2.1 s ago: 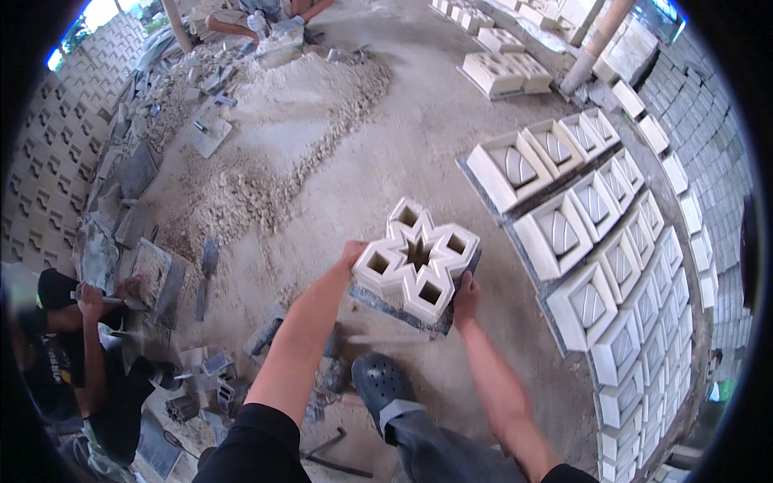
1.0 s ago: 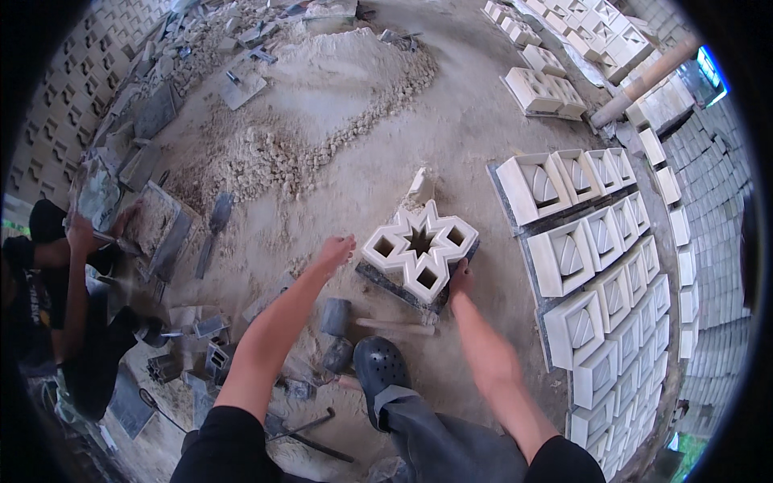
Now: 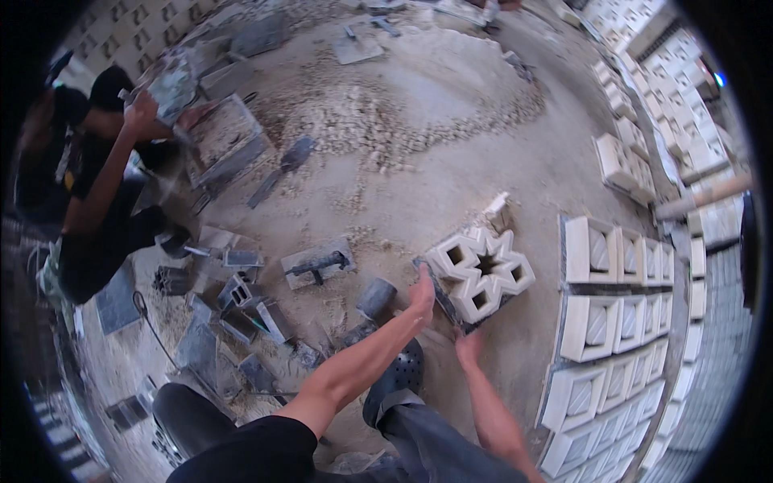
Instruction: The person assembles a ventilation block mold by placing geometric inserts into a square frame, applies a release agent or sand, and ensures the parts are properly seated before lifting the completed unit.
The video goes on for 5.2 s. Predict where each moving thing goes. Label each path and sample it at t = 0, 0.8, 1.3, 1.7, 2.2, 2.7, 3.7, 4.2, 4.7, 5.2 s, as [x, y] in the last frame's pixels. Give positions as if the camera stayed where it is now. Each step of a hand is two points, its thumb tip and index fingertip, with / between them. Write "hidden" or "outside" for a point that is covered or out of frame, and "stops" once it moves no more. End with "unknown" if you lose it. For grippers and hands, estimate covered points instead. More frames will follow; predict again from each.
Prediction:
star-shaped ventilation block on base plate: [478, 273] [493, 230] [491, 238] stops
white block with triangular relief: hidden [180, 409] [180, 409] [180, 409] [180, 409] [180, 409] [180, 409] [180, 415] [184, 457] outside
left hand: [421, 266]/[427, 284] [439, 225]/[452, 238] [297, 313]/[296, 316] [117, 376]/[122, 383] [212, 460]/[222, 462] [234, 457]/[240, 454] [203, 430]/[191, 428] [197, 426]/[188, 427] [166, 459]/[181, 463] outside
right hand: [454, 327]/[467, 322] [470, 278]/[485, 284] [467, 281]/[475, 278] [453, 261]/[459, 261] [456, 367]/[459, 363] [430, 381]/[436, 373] [310, 401]/[318, 392] stops

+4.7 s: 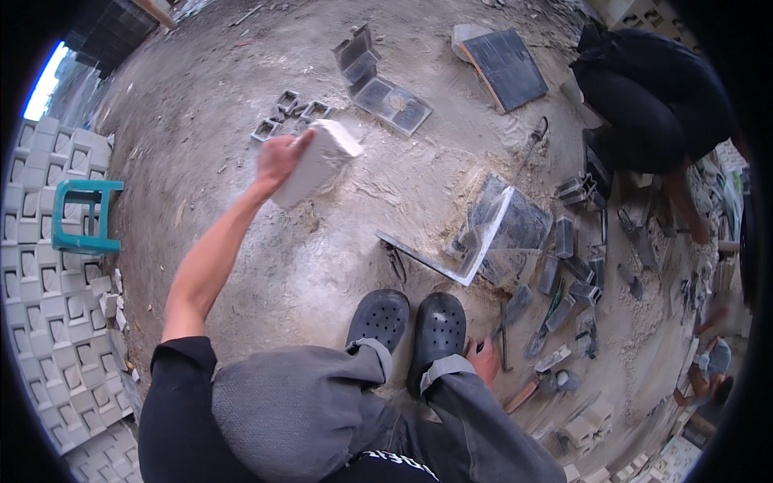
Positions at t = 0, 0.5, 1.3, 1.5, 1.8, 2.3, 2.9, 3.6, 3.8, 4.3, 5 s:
white block with triangular relief: [314, 162] [264, 201] [267, 213] stops
long-handled metal spatula: [515, 310] [512, 310] [528, 349] [525, 353] [533, 347] [529, 353] stops
left hand: [313, 135]/[298, 156] [272, 216]/[253, 217] [400, 223]/[408, 199] [440, 240]/[444, 219] [452, 249]/[433, 238] [445, 244]/[434, 232] [463, 271]/[488, 239] [476, 254]/[456, 221] [401, 272]/[401, 238] [395, 251]/[392, 248] [398, 259]/[365, 234]
right hand: [472, 340]/[479, 345] [473, 341]/[478, 345] [508, 388]/[521, 381] [509, 393]/[522, 386] [519, 357]/[524, 355] [502, 305]/[519, 291] [468, 295]/[476, 282] [504, 285]/[509, 278] [546, 273]/[554, 278] [483, 209]/[505, 209] [502, 224]/[489, 232]

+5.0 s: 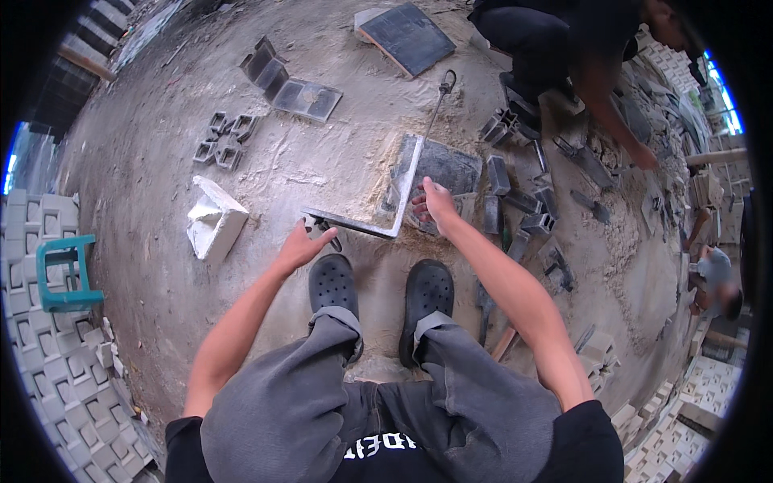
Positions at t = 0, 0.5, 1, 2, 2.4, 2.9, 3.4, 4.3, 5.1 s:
L-shaped mold half with clamp rod and latch: [394, 215] [392, 217] [392, 218] [393, 216] [392, 216] [405, 222] [414, 130] [431, 149] [428, 148]
left hand: [332, 233]/[301, 220] [328, 245]/[304, 221] [311, 244]/[315, 233] [309, 207]/[322, 227] [315, 197]/[326, 223] [334, 209]/[329, 218] [360, 146]/[350, 144] [394, 203]/[384, 196] [400, 201]/[386, 196]
right hand: [425, 177]/[418, 188] [427, 162]/[422, 174] [410, 119]/[414, 134] [394, 137]/[396, 143] [371, 160]/[385, 152] [408, 92]/[418, 125] [453, 157]/[469, 155] [461, 235]/[470, 210] [447, 231]/[472, 214]

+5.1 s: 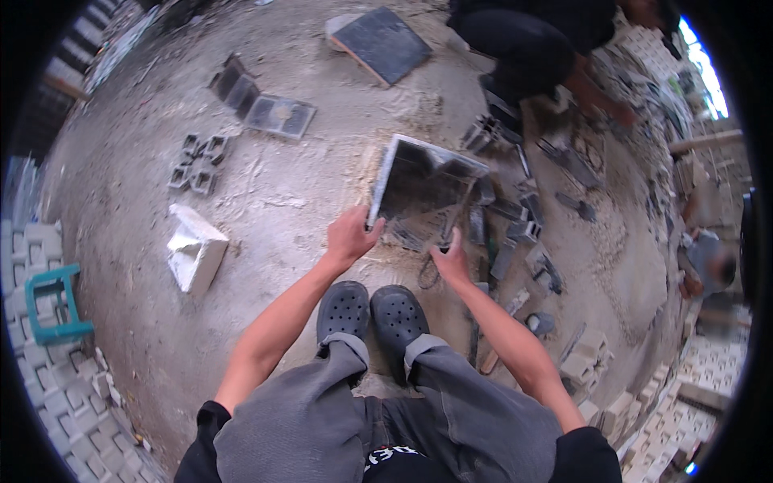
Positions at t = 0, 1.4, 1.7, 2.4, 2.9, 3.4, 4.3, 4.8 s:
L-shaped mold half with clamp rod and latch: [408, 163] [397, 158] [401, 158] [402, 159] [401, 159] [405, 159] [401, 160] [393, 158]
plain L-shaped metal mold half: [256, 104] [256, 104] [256, 104] [258, 108] [244, 123] [249, 125] [241, 140] [233, 148]
left hand: [383, 221]/[368, 216] [368, 215]/[354, 216] [358, 234]/[346, 215] [227, 92]/[208, 89] [204, 124]/[192, 135] [208, 117]/[208, 128] [232, 154]/[215, 163] [225, 163]/[219, 167]
right hand: [432, 246]/[456, 226] [462, 250]/[470, 233] [455, 247]/[465, 236] [455, 250]/[466, 241] [455, 251]/[466, 241] [460, 251]/[464, 241] [457, 253]/[462, 244] [466, 252]/[475, 242]

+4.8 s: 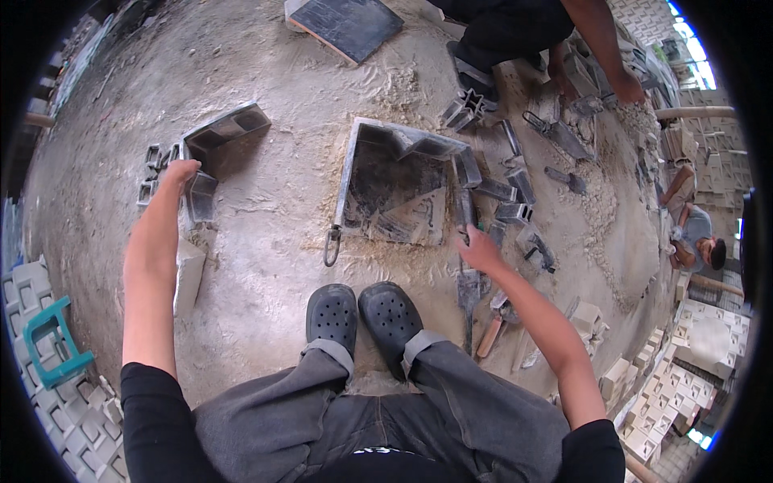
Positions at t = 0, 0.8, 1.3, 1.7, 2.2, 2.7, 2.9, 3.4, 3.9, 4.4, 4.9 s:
plain L-shaped metal mold half: [205, 145] [209, 137] [280, 160] [365, 207] [411, 248] [449, 257] [446, 251] [434, 243] [433, 228] stops
left hand: [198, 163]/[193, 168] [198, 152]/[191, 156] [239, 161]/[254, 155] [369, 270]/[398, 269] [346, 281]/[369, 273] [324, 247]/[316, 208] [339, 248]/[328, 213] [308, 216]/[320, 204] [315, 224]/[326, 203] [348, 234]/[335, 215] [336, 215]/[339, 226]
right hand: [460, 240]/[469, 228] [491, 229]/[508, 210] [451, 208]/[447, 189] [441, 259]/[410, 220] [447, 286]/[456, 261] [457, 279]/[458, 271] [454, 271]/[449, 261] [443, 265]/[435, 257] [442, 245]/[434, 236] stops

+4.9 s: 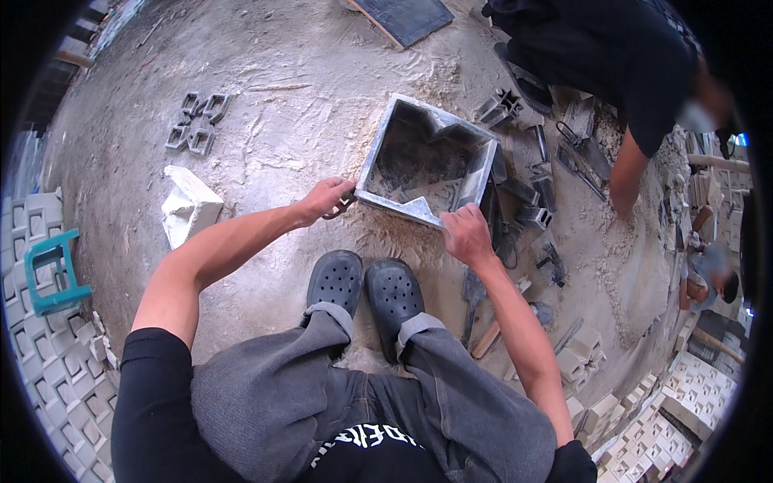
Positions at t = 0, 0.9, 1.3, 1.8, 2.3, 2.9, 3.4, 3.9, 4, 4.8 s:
plain L-shaped metal mold half: [444, 210] [438, 211] [443, 208] [454, 214] stops
left hand: [352, 184]/[353, 196] [353, 212]/[349, 202] [362, 217]/[352, 203] [364, 203]/[380, 146] [442, 226]/[479, 188] [441, 225]/[478, 212] [442, 226]/[460, 202] stops
right hand: [449, 226]/[447, 223] [446, 225]/[441, 216] [445, 222]/[438, 212] [500, 215]/[518, 208] [490, 228]/[505, 216] [486, 229]/[492, 230] [458, 233]/[464, 235] [446, 247]/[455, 238] [446, 246]/[460, 236] [485, 229]/[497, 230]

